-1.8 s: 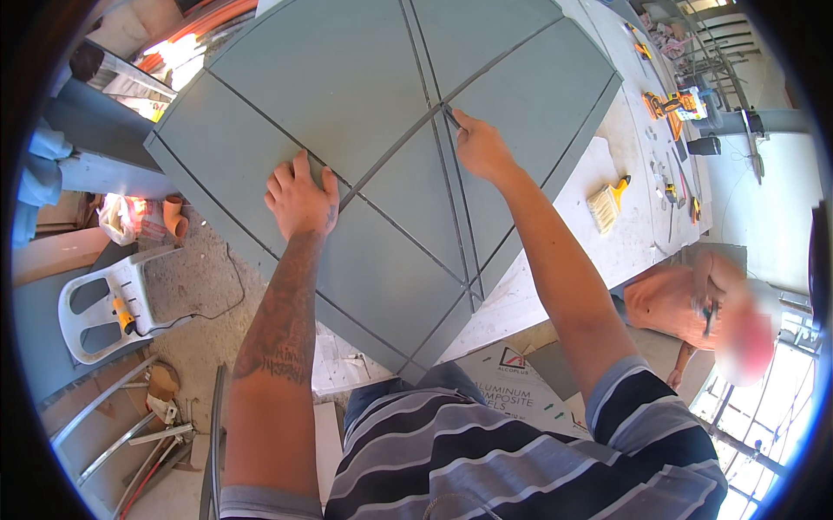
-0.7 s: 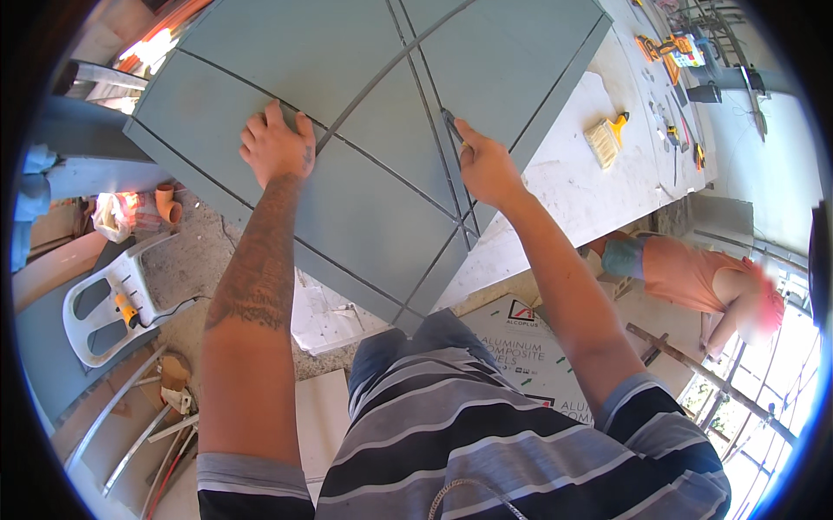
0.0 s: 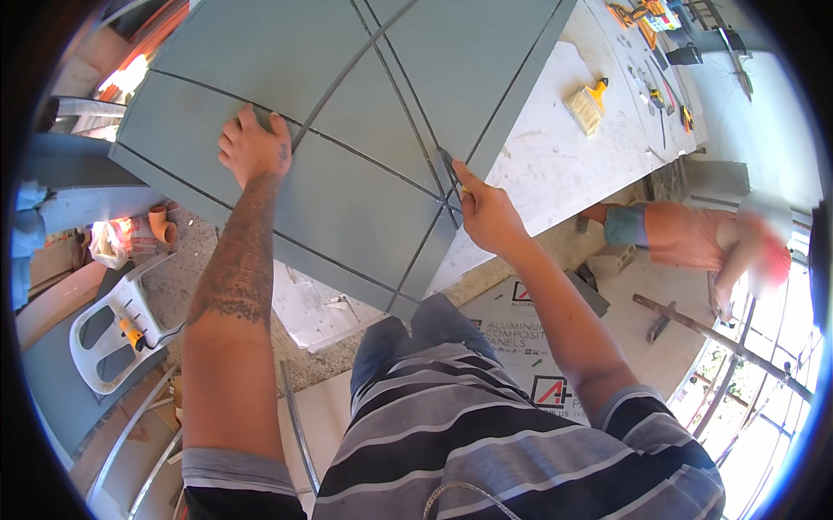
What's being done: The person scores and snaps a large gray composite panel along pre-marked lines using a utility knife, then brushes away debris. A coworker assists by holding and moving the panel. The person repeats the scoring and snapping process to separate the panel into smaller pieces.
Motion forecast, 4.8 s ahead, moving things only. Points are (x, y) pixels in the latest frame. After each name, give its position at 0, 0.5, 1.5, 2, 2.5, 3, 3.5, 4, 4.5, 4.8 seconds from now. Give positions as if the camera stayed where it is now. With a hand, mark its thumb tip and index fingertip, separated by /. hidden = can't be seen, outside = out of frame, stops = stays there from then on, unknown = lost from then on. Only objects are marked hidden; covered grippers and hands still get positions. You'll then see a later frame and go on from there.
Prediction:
black and yellow utility knife: (449, 165) (463, 203) (474, 233) (472, 229) (468, 236) (466, 244) (515, 265) (495, 212) (515, 219) (538, 111)
gray composite panel with crossing grooves: (345, 117) (345, 114) (346, 116) (357, 94) (355, 94) (359, 92) (362, 56) (351, 58) (341, 68) (337, 51)
left hand: (273, 117)/(246, 107) (273, 117)/(246, 107) (273, 118)/(245, 108) (273, 118)/(246, 108) (268, 126)/(242, 116) (268, 122)/(239, 115) (206, 190)/(189, 201) (198, 188)/(201, 182) (178, 216)/(174, 211) (235, 176)/(202, 164)
right hand: (467, 197)/(458, 163) (484, 239)/(475, 204) (489, 271)/(482, 230) (490, 276)/(480, 232) (491, 281)/(477, 238) (483, 290)/(476, 246) (508, 293)/(518, 264) (497, 237)/(502, 213) (506, 238)/(507, 230) (524, 130)/(521, 132)

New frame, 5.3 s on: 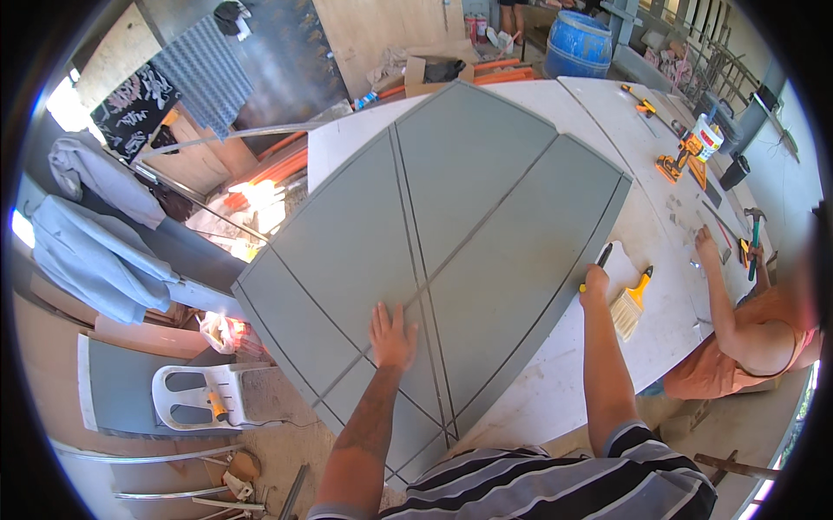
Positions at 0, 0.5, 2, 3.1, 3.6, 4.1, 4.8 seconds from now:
black and yellow utility knife: (600, 263) (590, 260) (601, 199) (279, 251) (237, 295) (342, 243) (574, 292)
gray composite panel with crossing grooves: (427, 273) (418, 284) (415, 269) (340, 260) (311, 222) (344, 255) (425, 275)
right hand: (580, 263)/(579, 265) (586, 262)/(583, 257) (588, 217)/(588, 196) (337, 278)/(321, 233) (282, 304)/(261, 276) (396, 267)/(379, 214) (561, 311)/(563, 293)

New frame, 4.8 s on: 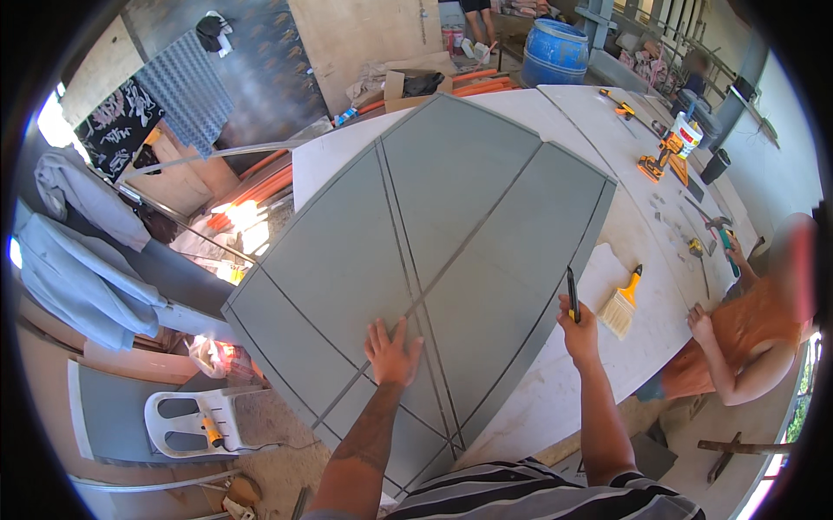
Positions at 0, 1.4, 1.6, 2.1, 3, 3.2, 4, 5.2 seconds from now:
black and yellow utility knife: (573, 295) (388, 136) (380, 139) (392, 150) (407, 207) (410, 214) (433, 286) (455, 372)
gray composite panel with crossing grooves: (423, 286) (413, 270) (406, 271) (405, 273) (408, 292) (410, 290) (419, 307) (417, 339)
left hand: (419, 341)/(399, 320) (370, 330)/(345, 308) (370, 332)/(345, 310) (370, 329)/(346, 307) (368, 321)/(346, 301) (368, 320)/(346, 302) (365, 316)/(344, 298) (362, 312)/(341, 294)
right hand: (561, 315)/(562, 296) (388, 143)/(385, 141) (386, 142)/(383, 140) (398, 153)/(395, 145) (416, 211)/(413, 202) (417, 220)/(415, 209) (442, 296)/(437, 283) (465, 386)/(459, 368)

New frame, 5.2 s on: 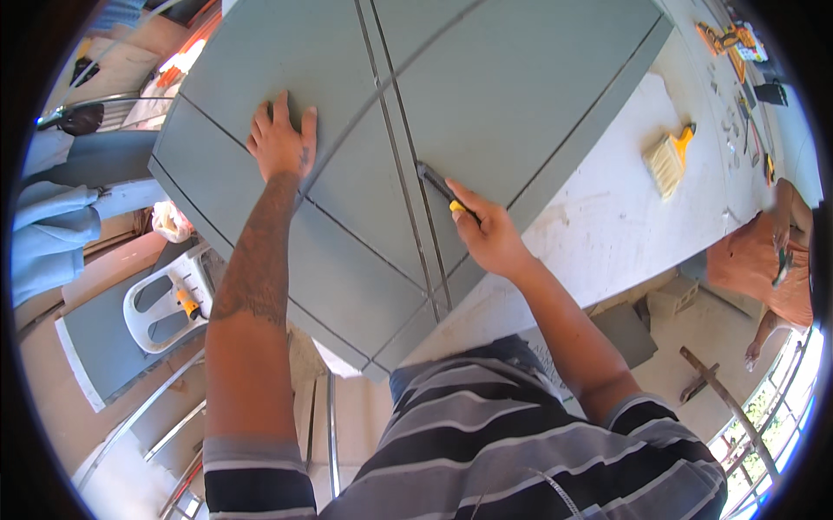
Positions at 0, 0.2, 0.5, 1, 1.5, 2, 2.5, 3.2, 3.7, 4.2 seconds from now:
black and yellow utility knife: (444, 191) (446, 211) (455, 247) (468, 325) (564, 360) (554, 373) (592, 366) (496, 336) stops
gray composite panel with crossing grooves: (391, 143) (388, 151) (381, 151) (367, 161) (394, 99) (388, 99) (396, 107) (384, 103) (397, 90) (290, 173)
left hand: (311, 112)/(281, 94) (311, 107)/(281, 90) (310, 104)/(279, 87) (310, 96)/(278, 81) (265, 235)/(232, 226) (316, 287)/(283, 276) (326, 283)/(290, 273) (320, 292)/(286, 284) (322, 293)/(285, 288) (312, 296)/(292, 291)
right hand: (459, 214)/(450, 186) (462, 236)/(454, 205) (469, 270)/(461, 238) (486, 349)/(480, 319) (549, 370)/(566, 342) (552, 368)/(557, 350) (583, 357)/(595, 334) (551, 179)/(550, 174) (541, 157)/(539, 153) (657, 101)/(656, 94)

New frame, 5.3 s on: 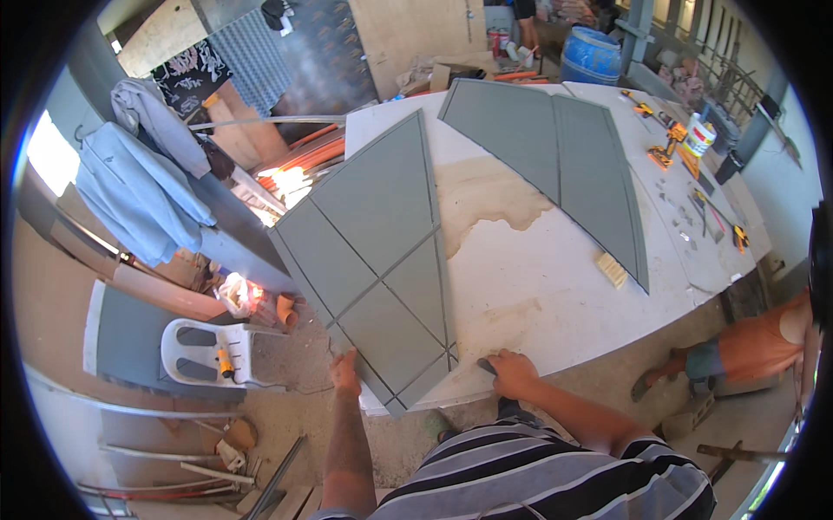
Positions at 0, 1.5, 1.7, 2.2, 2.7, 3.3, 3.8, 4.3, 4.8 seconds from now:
black and yellow utility knife: (488, 367) (593, 323) stops
gray composite panel with crossing grooves: (375, 266) (425, 277) (413, 273) (422, 258) (422, 271) (422, 271) (431, 269) (427, 274) (425, 271)
left hand: (352, 349)/(347, 348) (385, 478)/(379, 479) (381, 479)/(373, 478) (346, 410)/(342, 405) (299, 357)/(300, 357) (340, 386)/(338, 382) (324, 391)/(321, 387) (330, 391)/(327, 385) (335, 392)/(333, 385)
right hand: (497, 379)/(489, 358) (485, 362)/(484, 340) (461, 362)/(457, 342) (422, 340)/(419, 323) (390, 396)/(397, 379) (480, 359)/(492, 341) (437, 352)/(451, 334) stops

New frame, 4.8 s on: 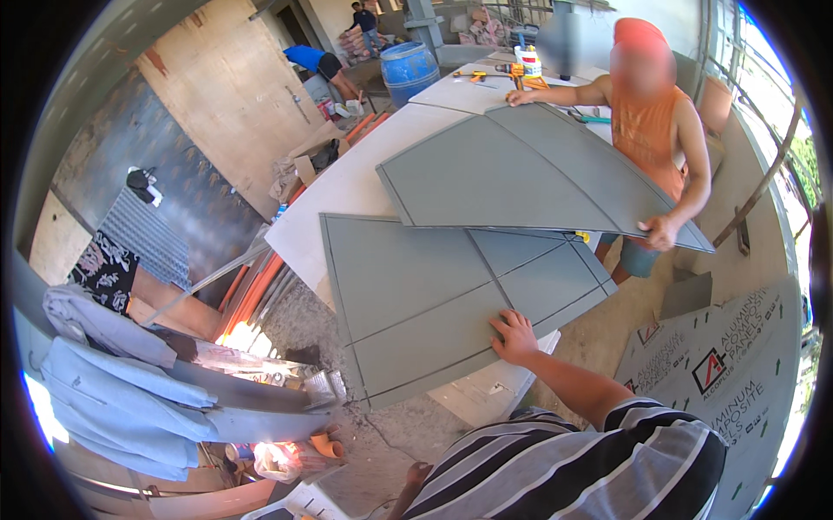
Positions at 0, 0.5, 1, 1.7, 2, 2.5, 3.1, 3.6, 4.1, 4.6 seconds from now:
gray composite panel with crossing grooves: (436, 296) (419, 300) (440, 296) (442, 289) (442, 284) (439, 287) (435, 290) stops
left hand: (438, 461)/(429, 459) (437, 461)/(431, 458) (454, 439)/(452, 437) (424, 337)/(400, 327) stops
right hand: (496, 339)/(493, 320) (461, 390)/(452, 380) (479, 358)/(474, 344) (474, 249)/(475, 247) (466, 233)/(467, 234) (465, 232)/(466, 235) (465, 233)/(467, 229) (466, 233)/(467, 228) (468, 231)/(469, 226) (469, 224)/(468, 225)

